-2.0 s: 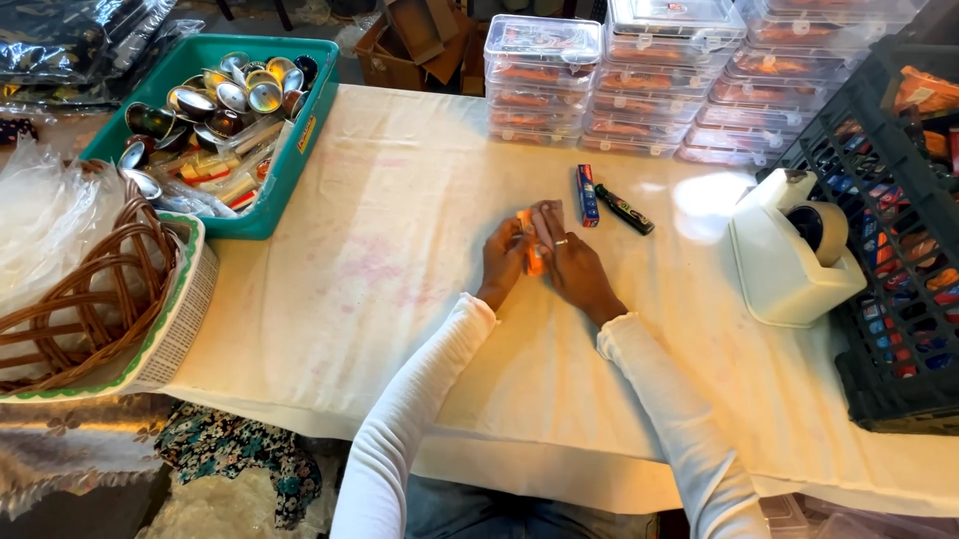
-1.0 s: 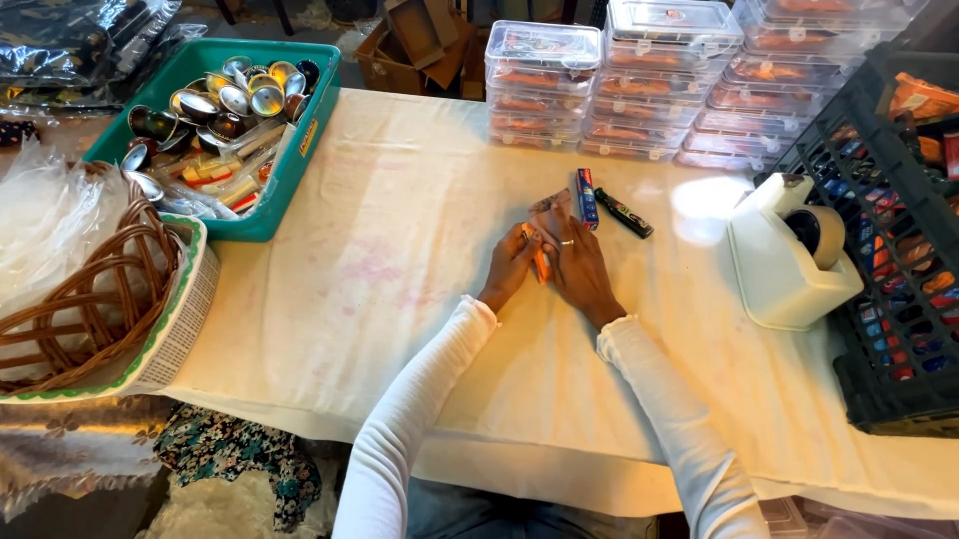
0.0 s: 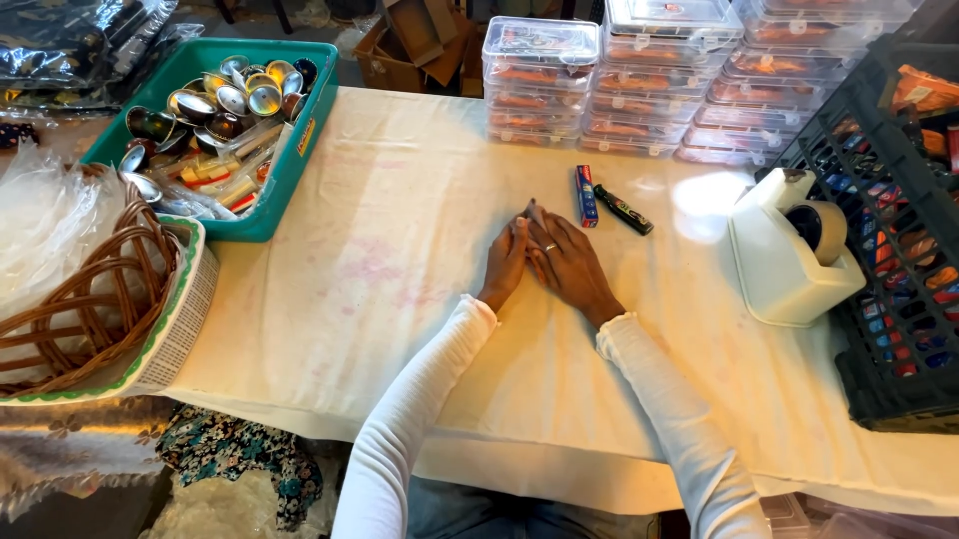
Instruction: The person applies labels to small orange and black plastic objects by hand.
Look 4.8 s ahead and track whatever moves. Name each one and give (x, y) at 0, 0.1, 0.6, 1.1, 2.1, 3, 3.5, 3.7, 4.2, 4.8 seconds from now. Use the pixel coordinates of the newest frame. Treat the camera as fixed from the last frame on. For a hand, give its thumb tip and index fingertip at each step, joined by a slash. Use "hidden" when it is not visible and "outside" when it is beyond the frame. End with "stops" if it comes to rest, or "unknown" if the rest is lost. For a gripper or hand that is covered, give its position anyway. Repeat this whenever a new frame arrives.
small orange packet: hidden hidden hidden hidden hidden (539, 252) (480, 228) (471, 235) (449, 225) (449, 225)
slim black and green packet: (623, 208) (623, 208) (623, 208) (623, 208) (623, 208) (623, 208) (623, 208) (605, 207) (587, 223) (559, 247)
small pinkish-brown cloth: (533, 213) (528, 213) (529, 212) (534, 214) (541, 212) (544, 226) (630, 197) (616, 211) (606, 217) (568, 241)
left hand: (520, 220)/(536, 219) (519, 220)/(531, 223) (519, 220)/(535, 225) (535, 225)/(534, 211) (510, 216)/(531, 214) (545, 241)/(545, 225) (489, 218)/(468, 189) (480, 225)/(452, 193) (513, 229)/(492, 192) (541, 245)/(527, 231)
right hand: (535, 250)/(531, 215) (533, 252)/(529, 218) (535, 250)/(529, 217) (536, 250)/(536, 216) (541, 244)/(540, 220) (546, 238)/(554, 204) (621, 210)/(635, 184) (610, 232)/(627, 208) (618, 215)/(612, 218) (594, 220)/(576, 242)

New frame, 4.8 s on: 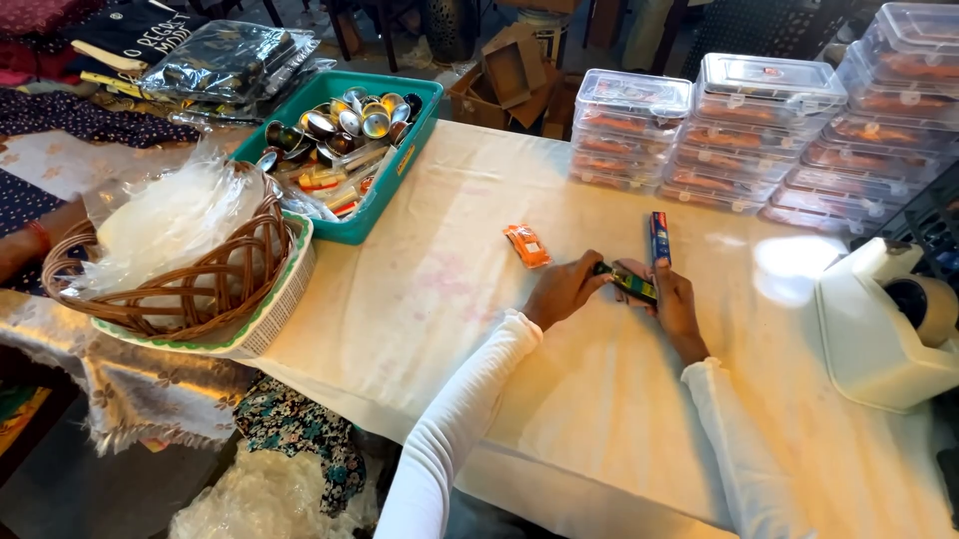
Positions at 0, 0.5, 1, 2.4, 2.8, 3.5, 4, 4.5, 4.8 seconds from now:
slim black and green packet: (626, 281) (592, 279) (596, 281) (639, 278) (618, 274) (592, 276) (594, 283) (573, 275) (573, 274)
small pinkish-brown cloth: (635, 279) (607, 276) (611, 286) (671, 257) (653, 265) (625, 291) (616, 276) (599, 285) (596, 289)
left hand: (610, 276)/(597, 261) (595, 259)/(591, 269) (591, 257)/(590, 264) (608, 270)/(604, 281) (598, 265)/(596, 267) (587, 262)/(589, 269) (590, 269)/(587, 267) (585, 269)/(571, 247) (587, 274)/(581, 254)
right hand: (665, 260)/(644, 280) (596, 295)/(616, 277) (595, 296)/(602, 291) (690, 268)/(673, 280) (658, 269)/(650, 261) (615, 286)/(625, 274) (614, 278)/(618, 275) (590, 301)/(606, 270) (579, 309)/(605, 258)

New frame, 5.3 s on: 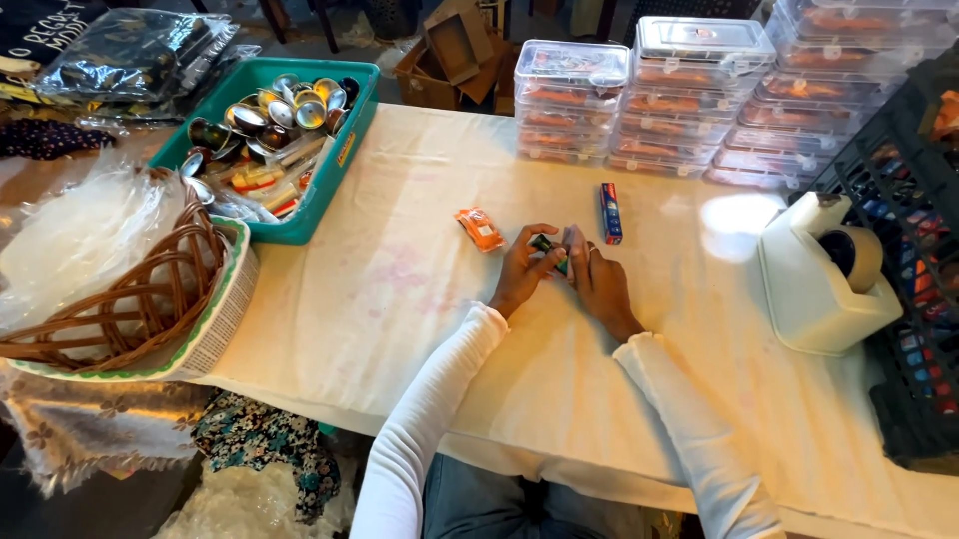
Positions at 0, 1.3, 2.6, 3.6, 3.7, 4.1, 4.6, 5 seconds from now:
slim black and green packet: (551, 253) (547, 236) hidden (591, 257) (593, 261) (580, 241) (591, 277) (588, 274)
small pinkish-brown cloth: (575, 250) (565, 257) (587, 247) (614, 246) (618, 243) (567, 251) (591, 243) hidden
left hand: (558, 251)/(552, 231) (549, 243)/(542, 232) (575, 279)/(578, 252) (588, 295)/(591, 237) (589, 296)/(592, 248) (623, 294)/(626, 285) outside outside
right hand: (574, 254)/(576, 251) (563, 263)/(576, 248) (581, 250)/(585, 238) (618, 241)/(620, 220) (622, 237)/(626, 217) (565, 282)/(559, 256) (577, 276)/(587, 258) (580, 268)/(579, 256)

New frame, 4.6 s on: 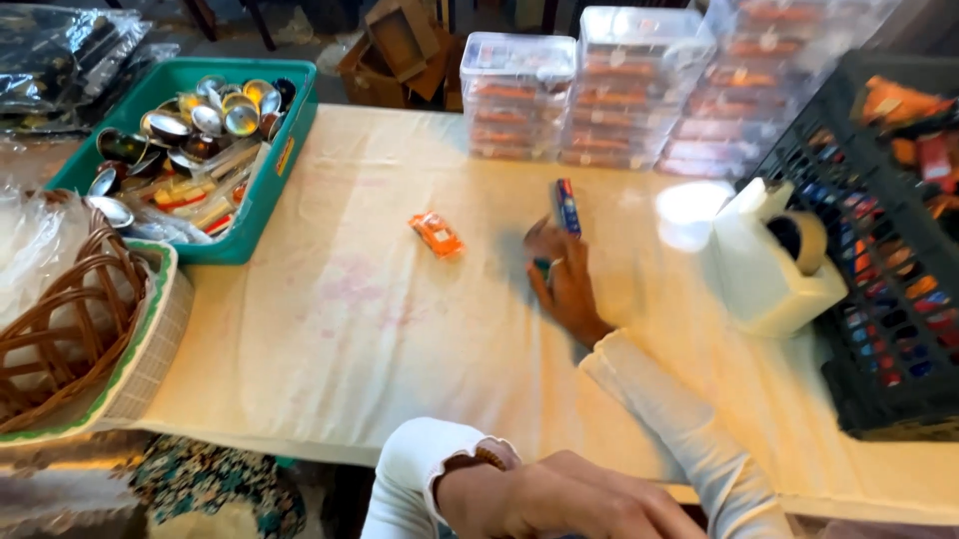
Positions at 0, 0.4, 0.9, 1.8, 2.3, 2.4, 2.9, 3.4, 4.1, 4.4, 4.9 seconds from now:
slim black and green packet: (541, 268) (538, 265) (533, 271) (536, 285) (520, 232) (518, 231) (510, 224) (536, 262) (555, 274) (529, 260) (537, 268)
small pinkish-brown cloth: (538, 234) hidden hidden hidden hidden hidden hidden hidden (573, 250) (571, 256) (568, 266)
left hand: outside outside outside outside (592, 268)/(589, 231) (558, 262)/(548, 226) (515, 240)/(519, 218) (558, 274)/(552, 262) (557, 280)/(548, 275) (522, 240)/(525, 272) (548, 271)/(540, 271)
right hand: (526, 268)/(535, 249) (530, 260)/(527, 248) (531, 263)/(525, 248) (513, 294)/(506, 265) (521, 282)/(521, 250) (529, 271)/(528, 243) (512, 280)/(502, 242) (545, 256)/(533, 224) (567, 238)/(562, 258) (532, 265)/(540, 232) (563, 242)/(564, 239)

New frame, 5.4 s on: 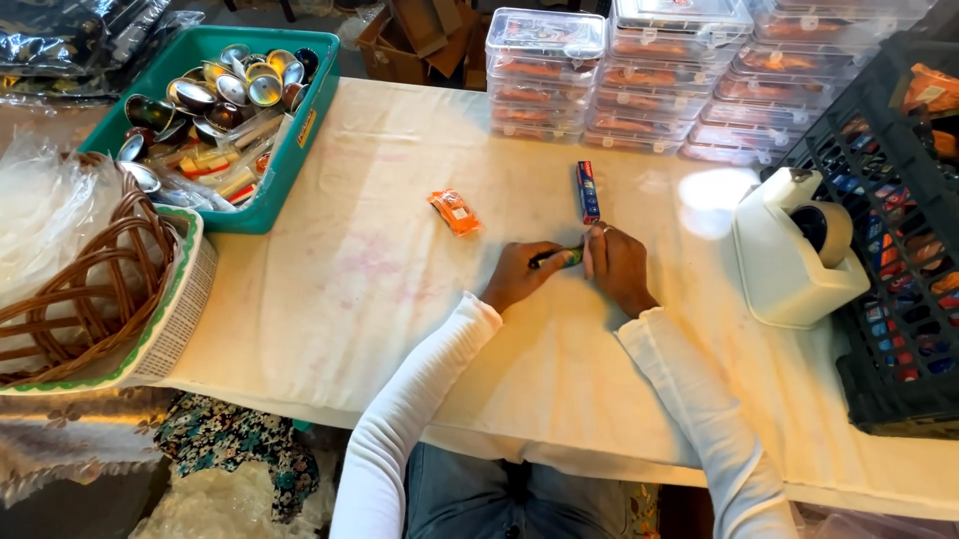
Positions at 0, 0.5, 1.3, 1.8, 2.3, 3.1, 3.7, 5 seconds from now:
left hand: (565, 255)/(561, 255) (542, 228)/(543, 254) (568, 260)/(563, 249) (566, 260)/(566, 237) (567, 263)/(560, 245) (563, 261)/(557, 237) (569, 261)/(563, 243) (541, 228)/(561, 242)
right hand: (594, 233)/(590, 239) (571, 246)/(583, 227) (598, 223)/(591, 241) (586, 231)/(585, 238) (586, 230)/(583, 244) (583, 225)/(581, 252) (590, 224)/(586, 229) (550, 256)/(549, 228)

